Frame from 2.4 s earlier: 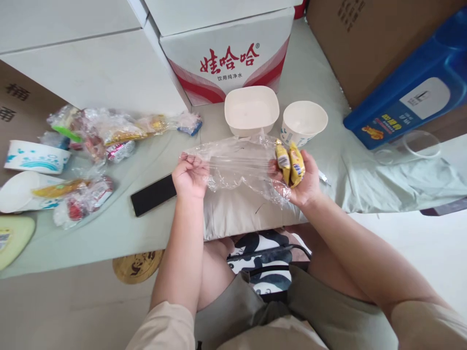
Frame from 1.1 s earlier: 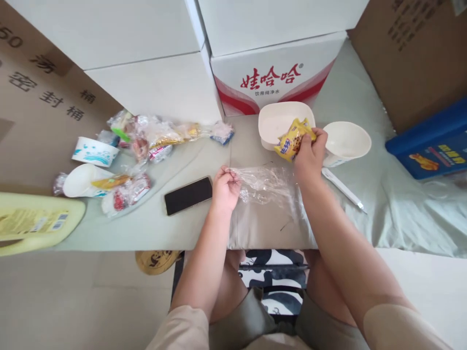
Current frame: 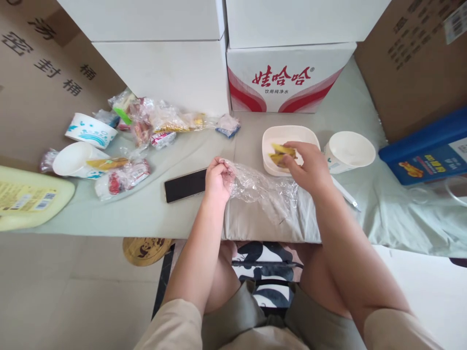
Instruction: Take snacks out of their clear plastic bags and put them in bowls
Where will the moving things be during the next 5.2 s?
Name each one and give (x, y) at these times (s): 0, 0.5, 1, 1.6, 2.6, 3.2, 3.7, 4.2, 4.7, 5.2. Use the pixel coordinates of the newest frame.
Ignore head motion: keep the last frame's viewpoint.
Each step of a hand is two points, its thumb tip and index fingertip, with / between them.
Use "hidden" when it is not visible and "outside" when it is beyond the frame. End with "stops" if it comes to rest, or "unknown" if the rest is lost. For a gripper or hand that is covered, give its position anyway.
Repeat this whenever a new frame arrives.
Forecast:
clear plastic bag: (263, 192) (259, 185) (255, 189) (253, 185) (258, 187) (260, 189) (264, 191) (269, 200) (269, 197) (271, 194)
left hand: (229, 171)/(220, 164) (228, 171)/(220, 164) (233, 169)/(230, 165) (232, 171)/(230, 167) (245, 190)/(246, 180) (236, 190)/(240, 186) (226, 191)/(227, 193) (238, 196)/(238, 198) (240, 196)/(243, 199) (241, 192)/(242, 200)
right hand: (288, 153)/(286, 145) (255, 216)/(248, 209) (263, 230)/(245, 228) (284, 195)/(275, 194) (286, 197)/(276, 194) (284, 200)/(280, 187) (303, 187)/(301, 189) (300, 189)/(299, 195) (299, 186)/(301, 197) (302, 188)/(302, 192)

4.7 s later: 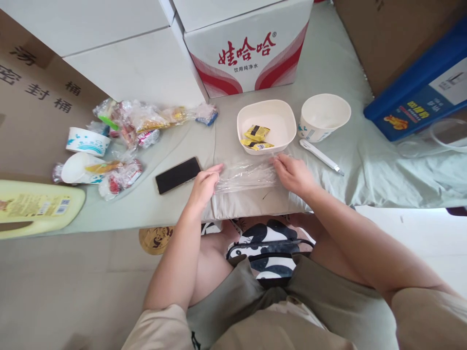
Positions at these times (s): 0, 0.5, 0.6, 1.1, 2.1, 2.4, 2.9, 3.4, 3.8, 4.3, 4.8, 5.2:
clear plastic bag: (247, 176) (250, 173) (252, 174) (254, 176) (246, 199) (246, 199) (260, 202) (275, 186) (266, 187) (262, 183) stops
left hand: (219, 179)/(223, 181) (221, 176)/(223, 183) (225, 179)/(227, 185) (232, 180)/(233, 187) (250, 190)/(238, 198) (242, 182)/(230, 193) (244, 173)/(235, 183) (234, 149)/(245, 158) (264, 172)/(265, 175) (253, 173)/(252, 172) (262, 169)/(251, 170) (264, 176)/(251, 159)
right hand: (274, 161)/(277, 171) (280, 162)/(281, 166) (280, 165)/(280, 166) (280, 166)/(279, 166) (254, 211)/(244, 178) (259, 210)/(252, 193) (260, 203)/(259, 204) (260, 180)/(269, 185) (263, 168)/(270, 167) (269, 170)/(263, 164) (283, 160)/(274, 157) (291, 150)/(275, 149)

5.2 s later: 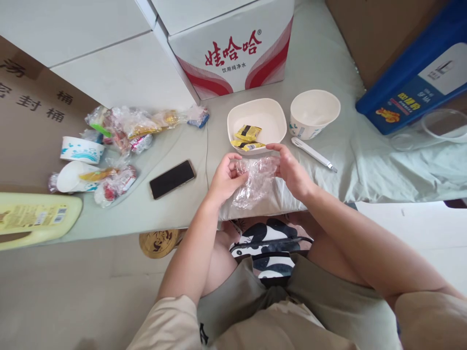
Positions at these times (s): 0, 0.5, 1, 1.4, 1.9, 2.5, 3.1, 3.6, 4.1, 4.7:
clear plastic bag: (255, 181) (256, 186) (256, 186) (255, 185) (256, 185) (257, 182) (254, 168) (305, 133) (310, 109) hidden
left hand: (254, 177)/(241, 161) (254, 175)/(248, 170) (256, 177)/(252, 173) (256, 175)/(253, 173) (257, 177)/(255, 174) (259, 174)/(255, 173) (252, 170)/(246, 171) (246, 167)/(244, 170) (249, 166)/(246, 169) (249, 170)/(248, 172)
right hand: (278, 151)/(265, 149) (264, 164)/(266, 153) (260, 172)/(262, 174) (259, 171)/(262, 173) (261, 171)/(263, 174) (259, 172)/(262, 172) (251, 169)/(253, 162) (308, 129)/(314, 127) (309, 119)/(304, 107) (301, 126)/(308, 136)

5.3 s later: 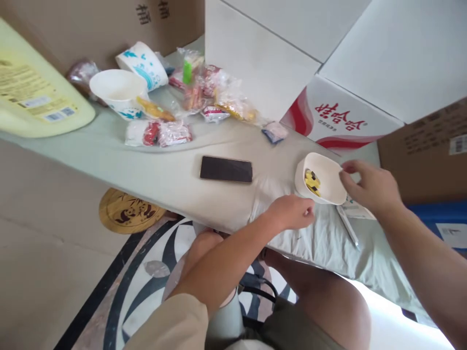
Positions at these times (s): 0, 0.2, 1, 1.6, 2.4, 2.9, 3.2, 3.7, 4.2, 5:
clear plastic bag: (274, 130) (274, 130) (343, 209) (318, 212) (313, 215) (312, 214) (313, 215) (313, 213) (299, 190) (313, 211)
blue snack packet: (273, 134) (273, 134) (335, 212) (311, 208) (307, 214) (306, 213) (307, 212) (307, 209) (296, 196) (306, 208)
red snack packet: hidden hidden hidden (322, 211) (317, 212) (316, 211) (317, 211) (318, 209) (304, 186) (317, 208)
white utility knife: (348, 227) (348, 227) (348, 227) (348, 227) (386, 248) (372, 249) (380, 251) (354, 242) (386, 254) (350, 229)
left hand: (309, 216)/(307, 218) (305, 216)/(304, 218) (336, 230)/(334, 215) (329, 212)/(315, 200) (325, 224)/(315, 205) (324, 223)/(314, 204) (326, 225)/(313, 204) (327, 222)/(314, 203) (309, 192)/(307, 180) (322, 217)/(312, 201)
right hand: (340, 175)/(338, 170) (288, 154)/(287, 137) (328, 223)/(333, 204) (354, 231)/(357, 222) (363, 237)/(362, 237) (363, 236)/(355, 235) (370, 236)/(356, 240) (344, 226)/(331, 219) (375, 236)/(362, 235) (322, 231)/(322, 217)

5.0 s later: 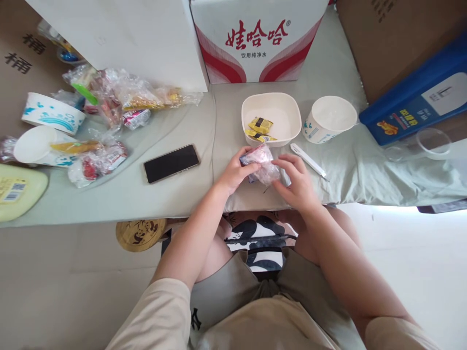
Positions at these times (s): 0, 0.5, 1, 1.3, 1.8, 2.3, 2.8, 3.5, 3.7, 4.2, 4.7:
clear plastic bag: (263, 163) (278, 171) (286, 173) (280, 164) (270, 164) (250, 156) (261, 170) (264, 176) (266, 176) (263, 172) (247, 169)
blue snack packet: (252, 164) (256, 167) (261, 169) (260, 166) (258, 162) (244, 159) (256, 168) (263, 166) (266, 165) (263, 167) (287, 174)
red snack packet: (260, 158) (266, 169) (270, 172) (270, 170) (267, 163) (251, 153) (263, 165) (272, 167) (277, 167) (274, 166) (281, 152)
left hand: (263, 166)/(257, 154) (272, 171)/(267, 165) (275, 174)/(269, 169) (272, 167)/(269, 165) (269, 162)/(266, 159) (250, 146)/(249, 147) (264, 160)/(264, 156) (263, 166)/(267, 164) (264, 169)/(265, 167) (265, 167)/(261, 163) (230, 143)/(224, 153)
right hand: (275, 178)/(270, 165) (297, 162)/(300, 159) (304, 156)/(306, 159) (296, 161)/(296, 158) (276, 174)/(275, 177) (272, 186)/(272, 190) (270, 170)/(270, 166) (268, 168)/(272, 164) (266, 170)/(272, 159) (264, 166)/(270, 161) (295, 157)/(271, 158)

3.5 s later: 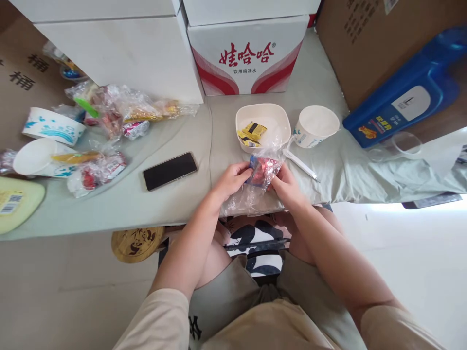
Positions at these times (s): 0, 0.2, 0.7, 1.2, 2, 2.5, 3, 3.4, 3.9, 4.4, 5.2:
clear plastic bag: (259, 179) (261, 179) (258, 176) (243, 173) (221, 173) (186, 171) (193, 180) (194, 177) (210, 188) (231, 211) (274, 187)
blue snack packet: (258, 170) (261, 169) (259, 171) (282, 177) (269, 174) (264, 182) (236, 167) (274, 126) (275, 140) stops
red snack packet: (266, 171) (271, 170) (268, 170) (274, 157) (235, 167) (227, 163) (228, 157) (266, 117) (275, 132) stops
left hand: (258, 170)/(261, 168) (258, 172)/(259, 170) (259, 171)/(256, 167) (226, 149)/(221, 159) (194, 144)/(191, 153) (134, 154)/(152, 172) (144, 150)/(160, 168) (154, 149)/(170, 162) (173, 148)/(186, 167) (192, 170)/(216, 196) (237, 157)/(241, 173)
right hand: (262, 171)/(266, 168) (260, 173)/(266, 164) (258, 170)/(264, 166) (286, 160)/(265, 162) (266, 169)/(263, 164) (255, 168)/(252, 174) (225, 164)/(225, 164) (259, 129)/(261, 105) (236, 202)/(233, 200) (250, 226)/(250, 186) (306, 173)/(299, 159)

